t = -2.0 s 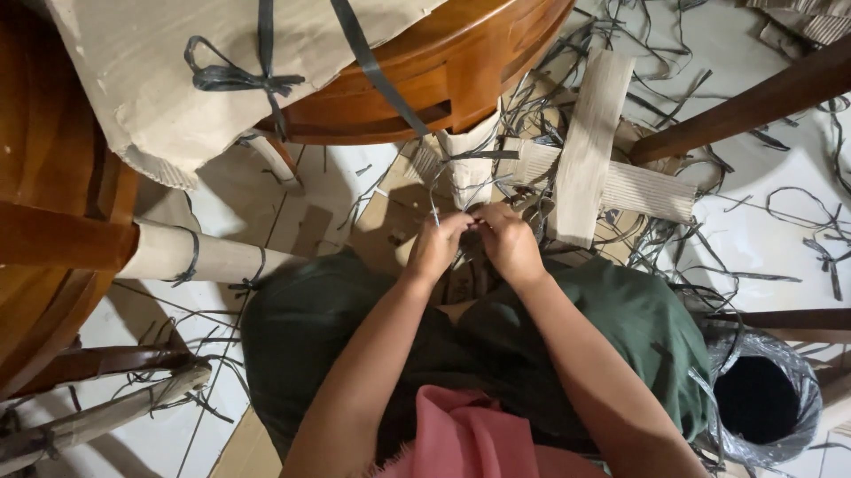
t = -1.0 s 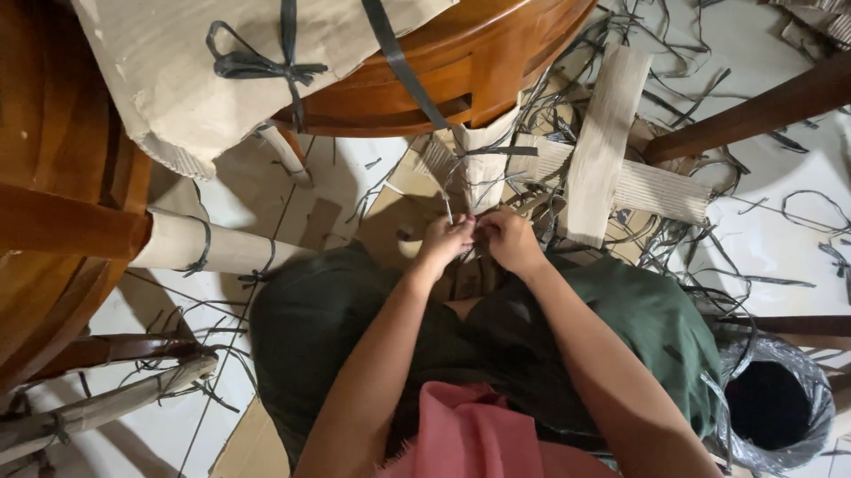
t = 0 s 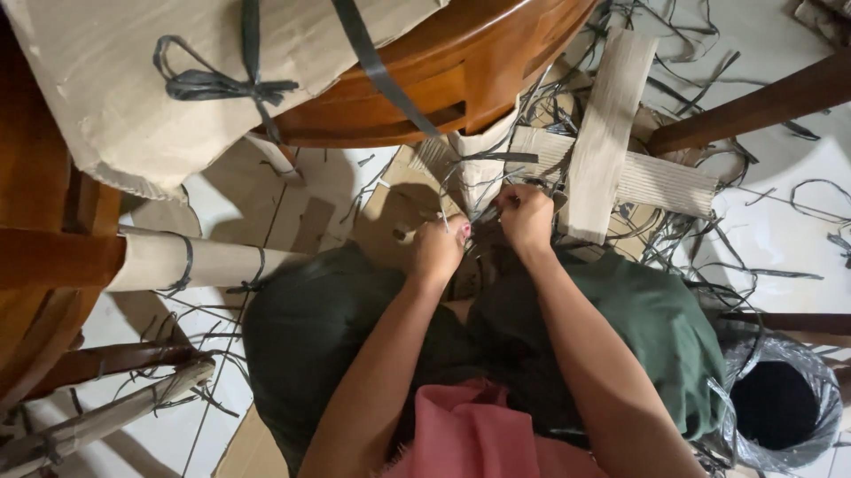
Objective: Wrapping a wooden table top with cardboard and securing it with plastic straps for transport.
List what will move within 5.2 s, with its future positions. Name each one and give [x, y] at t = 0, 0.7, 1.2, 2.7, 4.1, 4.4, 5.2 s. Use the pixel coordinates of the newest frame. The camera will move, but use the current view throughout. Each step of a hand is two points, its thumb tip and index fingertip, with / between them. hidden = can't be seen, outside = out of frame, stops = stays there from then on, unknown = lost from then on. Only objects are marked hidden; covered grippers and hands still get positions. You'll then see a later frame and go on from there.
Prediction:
long black plastic strap: [484, 218] [501, 215] [502, 210] [489, 219] [488, 236] [494, 228] [569, 201]
left hand: [462, 227]/[467, 228] [490, 221]/[501, 213] [494, 219]/[501, 220] [489, 223]/[473, 205] [478, 258]/[481, 240] [494, 246]/[487, 232] [539, 233]/[548, 231]
right hand: [504, 199]/[499, 200] [507, 211]/[507, 208] [502, 212]/[508, 195] [491, 216]/[489, 213] [505, 235]/[496, 231] [512, 232]/[509, 226] [613, 132]/[598, 124]

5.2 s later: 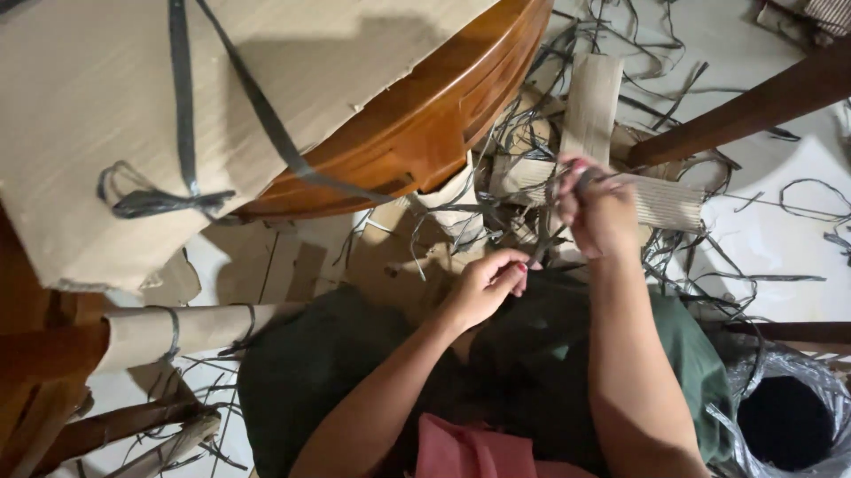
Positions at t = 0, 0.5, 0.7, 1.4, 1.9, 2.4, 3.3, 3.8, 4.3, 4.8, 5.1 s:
long black plastic strap: [545, 232] [531, 250] [524, 228] [503, 258] [537, 212] [519, 256] [544, 246] [507, 263] [478, 256] [519, 272] [492, 265]
left hand: [521, 265]/[529, 262] [515, 264]/[517, 284] [501, 255]/[503, 280] [492, 273]/[507, 296] [502, 281]/[518, 283] [520, 278]/[523, 256] [532, 325]/[531, 261] [505, 289]/[501, 306] [466, 234]/[495, 230] [500, 294]/[517, 305] [482, 268]/[503, 251]
right hand: [578, 164]/[563, 157] [552, 214]/[530, 190] [566, 199]/[550, 156] [473, 327]/[479, 339] [603, 190]/[575, 191] [533, 224]/[525, 240] [530, 266]/[542, 270] [546, 199]/[509, 189] [497, 292]/[492, 307] [520, 274]/[494, 288] [454, 351]/[470, 348]

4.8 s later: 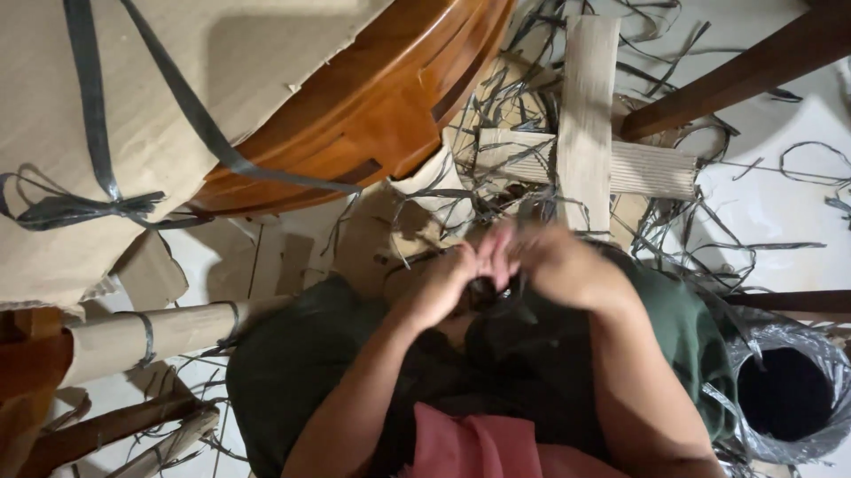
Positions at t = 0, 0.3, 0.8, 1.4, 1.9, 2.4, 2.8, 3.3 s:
long black plastic strap: [512, 252] [483, 246] [490, 249] [507, 254] [483, 247] [484, 261] [514, 248] [531, 241]
left hand: [492, 276]/[511, 287] [473, 250]/[494, 232] [481, 273]/[488, 268] [489, 312]/[474, 323] [475, 253]/[496, 254] [465, 263]/[479, 290] [487, 262]/[490, 296] [452, 316]/[450, 339]
right hand: [513, 255]/[485, 271] [447, 337]/[465, 333] [476, 267]/[476, 287] [537, 179]/[492, 211] [455, 317]/[465, 326] [480, 312]/[465, 295] [554, 206]/[500, 231] [591, 140]/[559, 160]

